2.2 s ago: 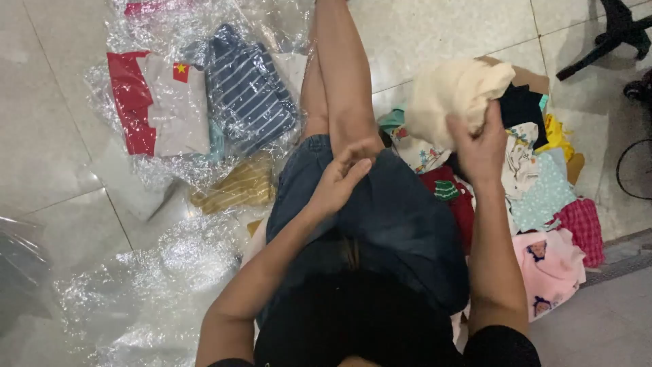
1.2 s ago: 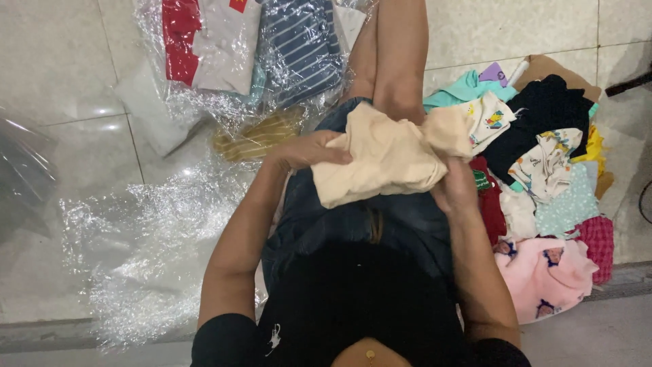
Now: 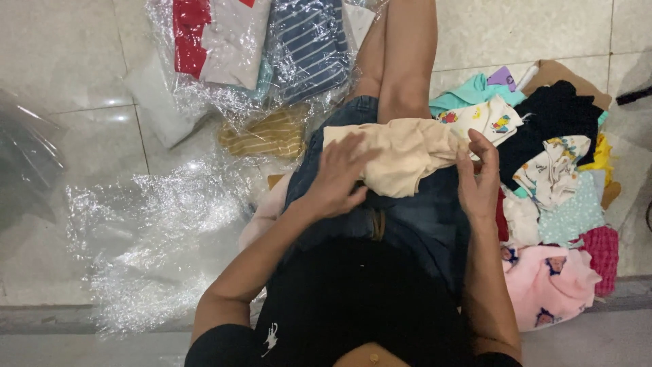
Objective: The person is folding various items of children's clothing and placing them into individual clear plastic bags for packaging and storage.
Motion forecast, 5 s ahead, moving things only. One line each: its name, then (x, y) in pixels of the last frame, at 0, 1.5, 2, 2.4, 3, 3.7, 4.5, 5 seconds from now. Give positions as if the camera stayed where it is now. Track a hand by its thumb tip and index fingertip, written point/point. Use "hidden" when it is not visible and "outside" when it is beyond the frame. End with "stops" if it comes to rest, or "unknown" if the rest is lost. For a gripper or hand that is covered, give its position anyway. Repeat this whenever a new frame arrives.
beige garment: (397, 155) (385, 155) (399, 154) (378, 163) (348, 165) (325, 153) (340, 161) (394, 191)
clear plastic bag: hidden hidden hidden hidden hidden hidden (160, 236) (219, 186)
left hand: (366, 186)/(379, 151) (344, 159)/(322, 132) (361, 155)/(343, 139) (356, 174)/(347, 138) (258, 194)/(237, 181) (245, 215)/(230, 210) (166, 209)/(169, 212) (262, 152)/(256, 146)
right hand: (460, 152)/(472, 131) (451, 140)/(460, 144) (430, 174)/(450, 152) (392, 173)/(390, 143) (363, 154)/(369, 131) (333, 144)/(336, 122) (352, 154)/(358, 128) (406, 167)/(386, 145)

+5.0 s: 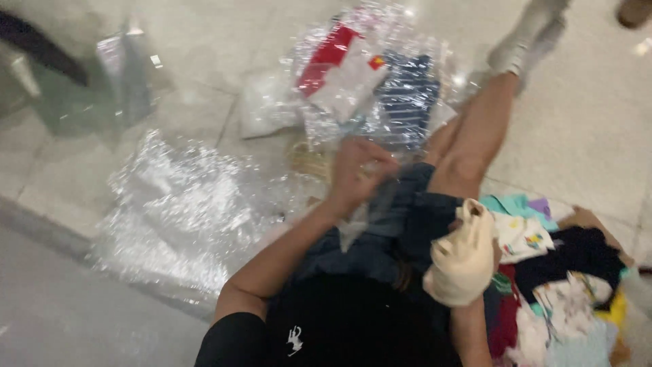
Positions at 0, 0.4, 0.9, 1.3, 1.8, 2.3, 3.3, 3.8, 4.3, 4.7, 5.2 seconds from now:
beige garment: (464, 255) (530, 289) (450, 264) (450, 269) (454, 231) (485, 139) (462, 198) (450, 213) (443, 212) (457, 218) (460, 227)
clear plastic bag: (341, 178) (403, 167) (404, 173) (422, 182) (466, 220) (482, 206) (450, 232) (450, 227) (446, 226) (473, 222) (464, 226)
left hand: (392, 170)/(390, 164) (456, 238)/(471, 203) (433, 227)/(442, 204) (456, 216)/(466, 208) (510, 280)/(533, 278) (472, 243)/(488, 225) (383, 185)/(392, 187) (400, 200)/(390, 210) (407, 191)/(400, 186) (402, 182)/(413, 180) (463, 227)/(476, 181)
right hand: (485, 240)/(473, 214) (566, 257)/(566, 238) (492, 240)/(510, 223) (480, 244)/(474, 237) (494, 230)/(497, 216) (503, 206)/(511, 193) (541, 274)/(542, 261) (519, 267)/(515, 278) (518, 250)/(518, 243) (553, 260)/(571, 264) (549, 223)/(534, 212)

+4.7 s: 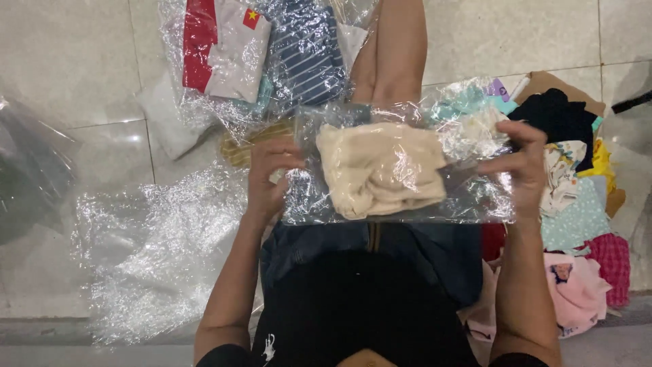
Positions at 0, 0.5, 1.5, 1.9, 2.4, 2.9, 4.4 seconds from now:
beige garment: (380, 169) (384, 177) (373, 174) (278, 58) (237, 53) stops
clear plastic bag: (395, 165) (387, 174) (379, 172) (291, 50) (242, 55) stops
cream printed shirt with brown collar: (474, 133) (474, 133) (474, 133) (474, 133) (474, 133) (474, 133) (388, 143)
left hand: (297, 171)/(301, 167) (373, 185)/(358, 137) (323, 170)/(314, 161) (226, 104)/(236, 100) (383, 192)/(395, 173) (384, 183)/(393, 174) (355, 142)/(376, 137)
right hand: (465, 175)/(480, 172) (426, 153)/(414, 145) (435, 169)/(439, 159) (416, 94)/(425, 60) (383, 142)/(373, 135) (520, 146)/(547, 131) (385, 169)/(382, 141)

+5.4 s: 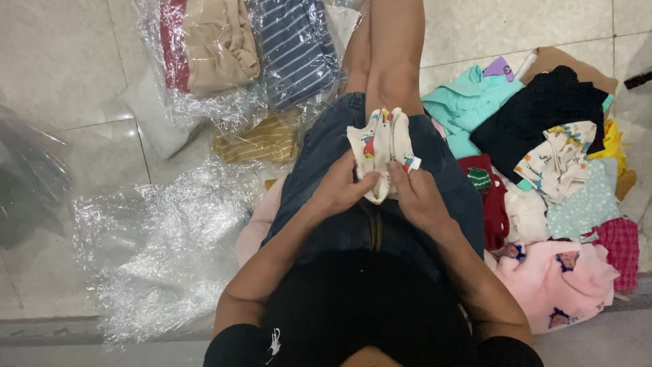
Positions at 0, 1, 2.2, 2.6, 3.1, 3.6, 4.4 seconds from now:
cream printed shirt with brown collar: (382, 151) (375, 152) (389, 146) (394, 146) (396, 150) (407, 155) (489, 169)
clear plastic bag: hidden hidden hidden (194, 228) (213, 164) (308, 118) (324, 111)
left hand: (379, 182)/(372, 152) (329, 158)/(319, 142) (231, 226)/(217, 227) (195, 225)/(203, 226) (185, 134)/(164, 134) (341, 121)/(343, 107) (347, 117)/(356, 100)
right hand: (393, 162)/(390, 193) (377, 169)/(379, 139) (385, 162)/(394, 131) (386, 161)/(394, 132) (391, 157)/(399, 131) (424, 153)/(435, 147) (507, 166)/(493, 147)

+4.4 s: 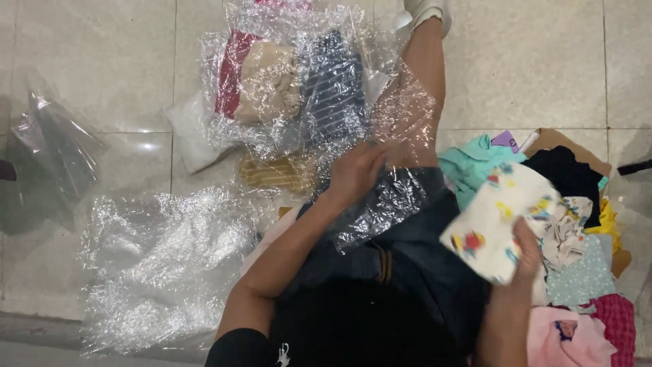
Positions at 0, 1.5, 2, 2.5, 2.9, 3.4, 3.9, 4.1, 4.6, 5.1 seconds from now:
cream printed shirt with brown collar: (499, 221) (399, 114) (399, 129) (393, 173) (393, 173) (404, 194) (395, 198) (393, 201) (383, 192) (336, 94)
clear plastic bag: (362, 148) (417, 188) (408, 193) (403, 185) (402, 187) (424, 191) (409, 198) (406, 203) (394, 194) (336, 94)
left hand: (381, 156)/(391, 143) (343, 207)/(354, 172) (335, 179)/(350, 177) (336, 187)/(334, 201) (344, 173)/(327, 165) (327, 186)/(345, 178) (333, 150)/(329, 152) (348, 154)/(346, 160) (337, 173)/(338, 173) (309, 145)/(287, 128)
right hand: (516, 221)/(503, 203) (553, 194)/(561, 183) (476, 185)/(479, 173) (478, 214)/(475, 224) (468, 191)/(470, 184) (496, 209)/(497, 206) (501, 151)/(490, 154) (483, 160)/(478, 161) (464, 191)/(459, 191) (437, 160)/(434, 155)

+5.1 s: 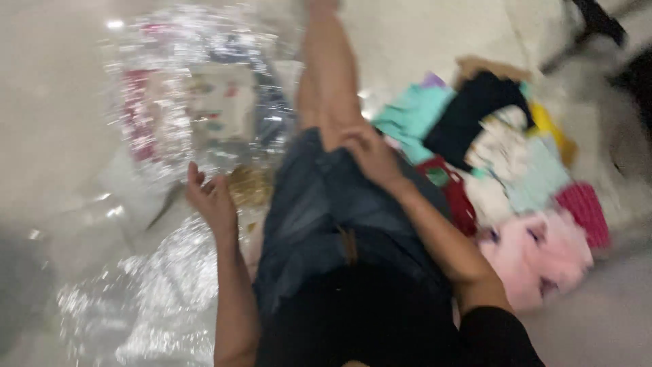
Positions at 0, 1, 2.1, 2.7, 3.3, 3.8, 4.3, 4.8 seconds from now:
white dinosaur-print garment: (498, 143) (497, 128) (344, 155) (327, 168) (316, 176) (306, 171) (381, 161) (355, 161)
left hand: (224, 175)/(194, 167) (311, 175)/(321, 171) (319, 173)/(327, 155) (300, 179)/(304, 151) (315, 200)/(309, 189) (330, 218)/(337, 202) (341, 227)/(346, 205) (345, 222)/(344, 209)
right hand: (348, 142)/(344, 138) (484, 143)/(502, 131) (328, 185)/(332, 148) (357, 150)/(330, 138) (342, 173)/(329, 149) (331, 162)/(344, 118) (434, 145)/(426, 132) (334, 197)/(336, 160)

